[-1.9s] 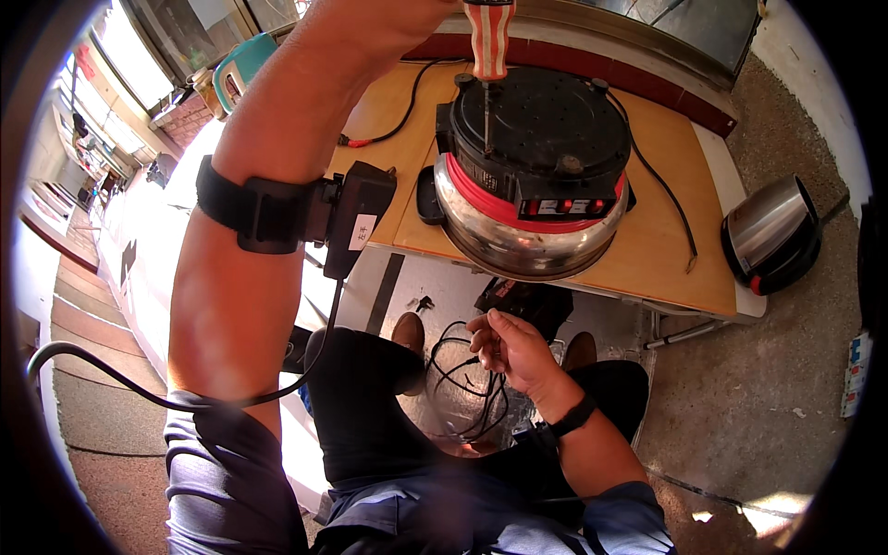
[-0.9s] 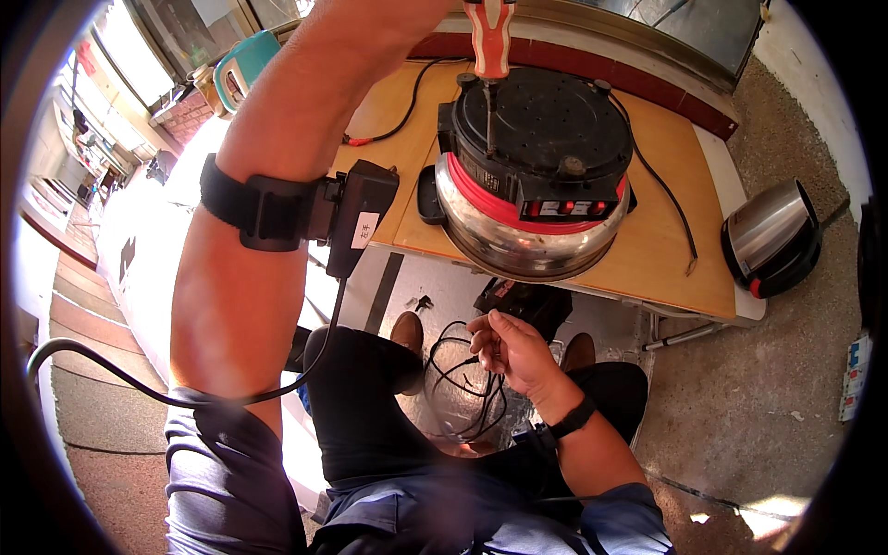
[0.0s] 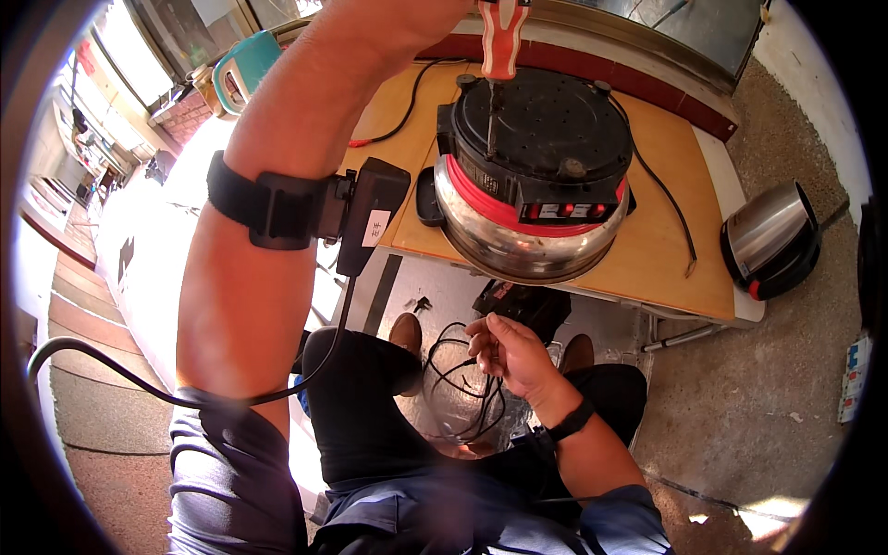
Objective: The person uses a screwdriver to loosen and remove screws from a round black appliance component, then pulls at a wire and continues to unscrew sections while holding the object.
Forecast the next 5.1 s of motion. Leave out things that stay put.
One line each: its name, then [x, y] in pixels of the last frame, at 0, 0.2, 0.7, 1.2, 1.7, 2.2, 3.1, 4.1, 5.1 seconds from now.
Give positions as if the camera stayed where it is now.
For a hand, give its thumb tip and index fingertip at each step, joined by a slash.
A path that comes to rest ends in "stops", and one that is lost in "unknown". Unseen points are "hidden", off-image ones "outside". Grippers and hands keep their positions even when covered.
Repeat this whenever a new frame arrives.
stars-and-stripes screwdriver: [499, 61] [505, 61] [497, 54] [496, 51] [488, 53] [485, 68] [467, 54] [494, 59] [497, 59]
right hand: [493, 314]/[471, 331] [501, 313]/[483, 323] [573, 188]/[590, 176] stops

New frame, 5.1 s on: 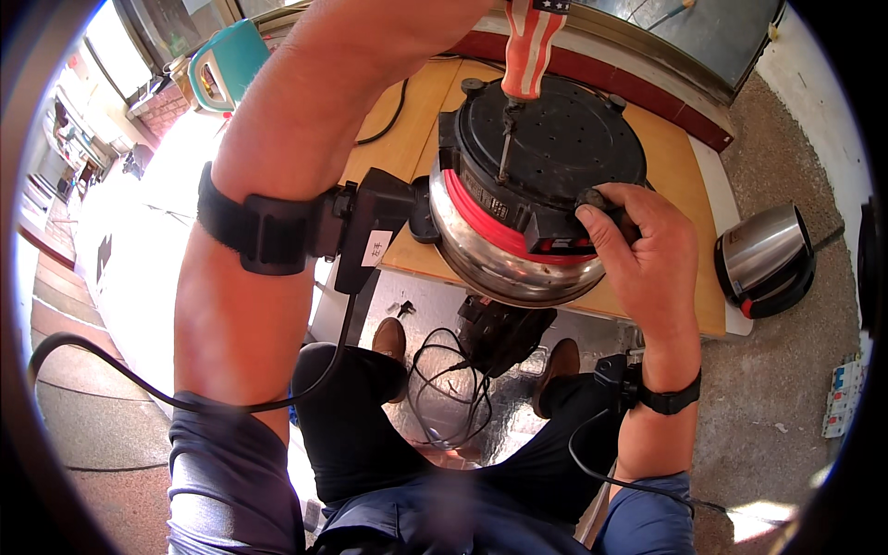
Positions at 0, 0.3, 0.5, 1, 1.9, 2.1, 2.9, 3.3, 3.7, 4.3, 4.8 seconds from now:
stars-and-stripes screwdriver: [524, 72] [527, 72] [529, 74] [511, 63] [387, 362] [386, 369] [366, 368] [372, 372] [381, 372] [401, 372] [400, 372]
small metal screw: hidden hidden hidden hidden hidden hidden hidden [473, 380] [488, 383] [510, 378] [512, 379]
left hand: outside outside outside outside [356, 330]/[351, 298] [348, 341]/[346, 316] [307, 342]/[322, 334] [311, 352]/[328, 341] [315, 353]/[331, 342] [326, 352]/[342, 340] [325, 354]/[340, 341]
right hand: [584, 215]/[600, 200] [586, 214]/[600, 199] [585, 214]/[599, 199] [585, 217]/[598, 202] [531, 394]/[525, 382] [529, 397]/[525, 384] [496, 378]/[482, 379] [503, 367]/[494, 356] [520, 372]/[519, 365] stops

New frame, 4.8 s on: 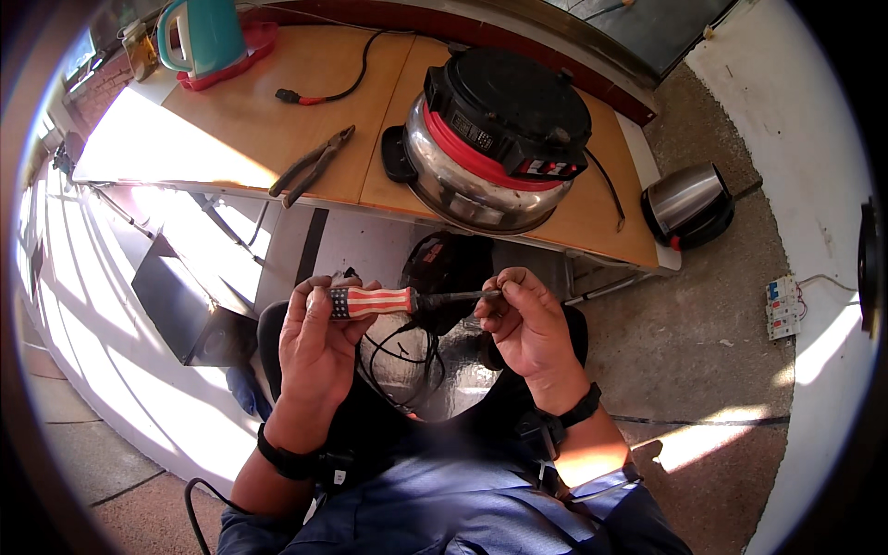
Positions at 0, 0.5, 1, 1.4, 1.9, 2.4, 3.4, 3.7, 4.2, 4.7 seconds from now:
stars-and-stripes screwdriver: [391, 301] [391, 300] [399, 307] [381, 222] outside outside [561, 9] [580, 12] [580, 16] [596, 19]
small metal screw: [498, 293] [495, 286] [505, 277] [524, 212] [578, 38] [571, 52] [577, 54] [583, 51] [576, 56] [586, 52]
left hand: [313, 291]/[327, 278] [317, 297]/[326, 283] [338, 298]/[356, 297] [299, 216]/[307, 197] outside outside outside outside outside outside
right hand: [508, 284]/[504, 280] [508, 284]/[502, 279] [509, 278]/[506, 270] [524, 247]/[512, 235] [584, 138]/[580, 130] [582, 125]/[568, 116] stops

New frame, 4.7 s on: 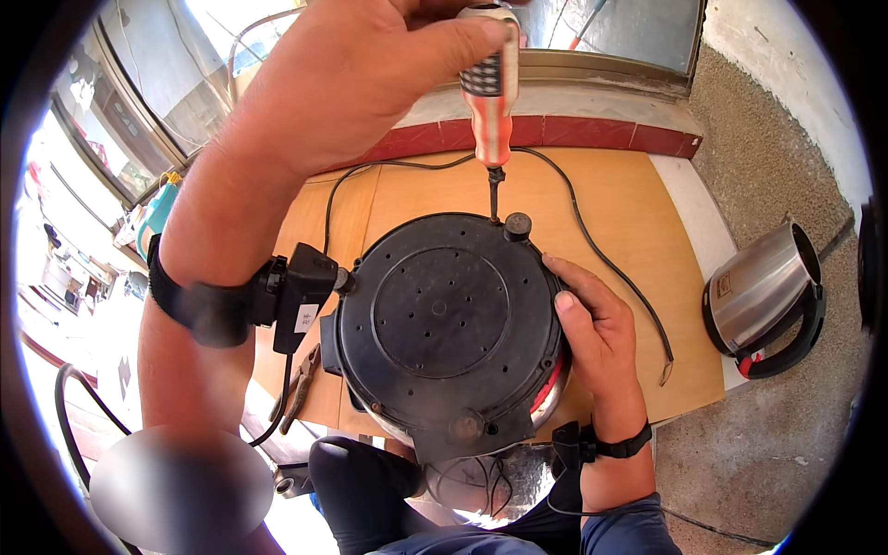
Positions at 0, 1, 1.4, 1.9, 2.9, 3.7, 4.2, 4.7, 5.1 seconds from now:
stars-and-stripes screwdriver: [491, 122] [488, 118] [481, 127] [481, 126] [487, 133] [465, 124] [469, 121] [479, 113] [463, 93]
left hand: [528, 11]/[517, 8] [543, 22]/[522, 24] [555, 33]/[510, 26] [529, 39]/[490, 20] [550, 76]/[514, 42] [526, 79]/[485, 30] [502, 77]/[470, 24] [550, 70]/[495, 22] [490, 98]/[466, 25]
right hand: [561, 296]/[550, 262] [560, 296]/[550, 260] [561, 296]/[551, 263] [559, 295]/[548, 263] [560, 296]/[546, 262] [557, 296]/[547, 261] [560, 297]/[546, 263] [560, 308]/[553, 269] [565, 330]/[560, 287]

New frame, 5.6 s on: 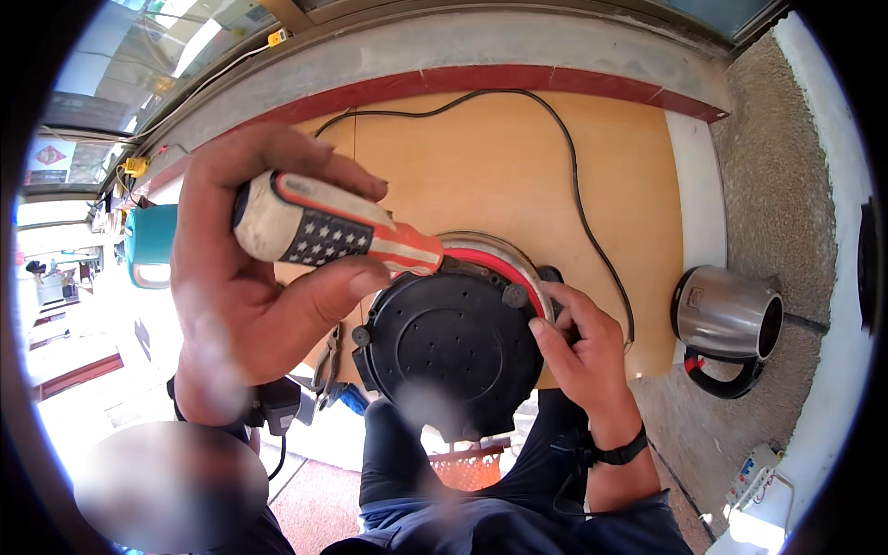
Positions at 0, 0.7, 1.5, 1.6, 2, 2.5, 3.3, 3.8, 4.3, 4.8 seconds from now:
stars-and-stripes screwdriver: [386, 244] [352, 291] [330, 291] [339, 294] [324, 343] [309, 364] [300, 308] [311, 317] [343, 325] [332, 314]
small metal screw: [475, 280] [447, 290] [447, 290] [447, 290] [447, 290] [457, 306] [479, 341] [482, 345] [497, 329] [485, 305]
left hand: [379, 281]/[302, 135] [324, 309]/[268, 240] [373, 293]/[345, 267] [377, 298]/[351, 267] [356, 279]/[338, 277] [314, 284]/[308, 286] [165, 257]/[206, 237] [186, 257]/[217, 237] [334, 345]/[256, 270] [315, 327]/[248, 266]
right hand: [535, 327]/[545, 287] [504, 312]/[510, 282] [503, 310]/[506, 281] [503, 311]/[507, 280] [519, 321]/[521, 299] [460, 296]/[464, 291] [496, 345]/[487, 335] [490, 353]/[484, 342] [500, 338]/[499, 326] [511, 331]/[513, 304]

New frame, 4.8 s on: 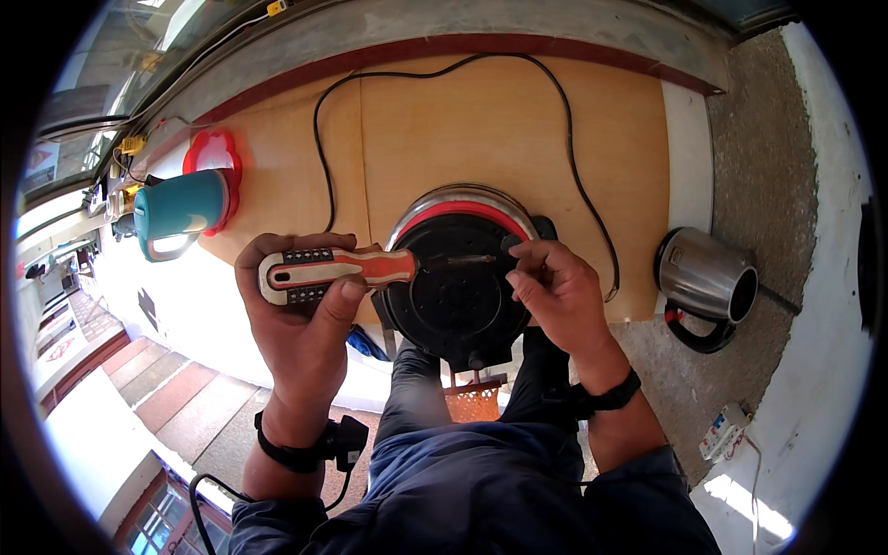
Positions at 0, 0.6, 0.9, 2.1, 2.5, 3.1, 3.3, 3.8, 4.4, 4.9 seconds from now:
stars-and-stripes screwdriver: [370, 269] [421, 257] [431, 256] [495, 261] [500, 244] [502, 251] [481, 250] [495, 254] [486, 251] [483, 248]
left hand: [359, 281]/[291, 234] [435, 284]/[367, 242] [447, 280]/[384, 242] [509, 279]/[515, 225] [485, 266]/[489, 210] [475, 272]/[497, 229] [468, 272]/[474, 230] [469, 278]/[483, 233] [461, 279]/[468, 236] [476, 275]/[470, 232]
right hand: [511, 277]/[513, 253] [510, 252]/[514, 238] [510, 252]/[513, 239] [505, 252]/[509, 235] [494, 246]/[501, 232] stops

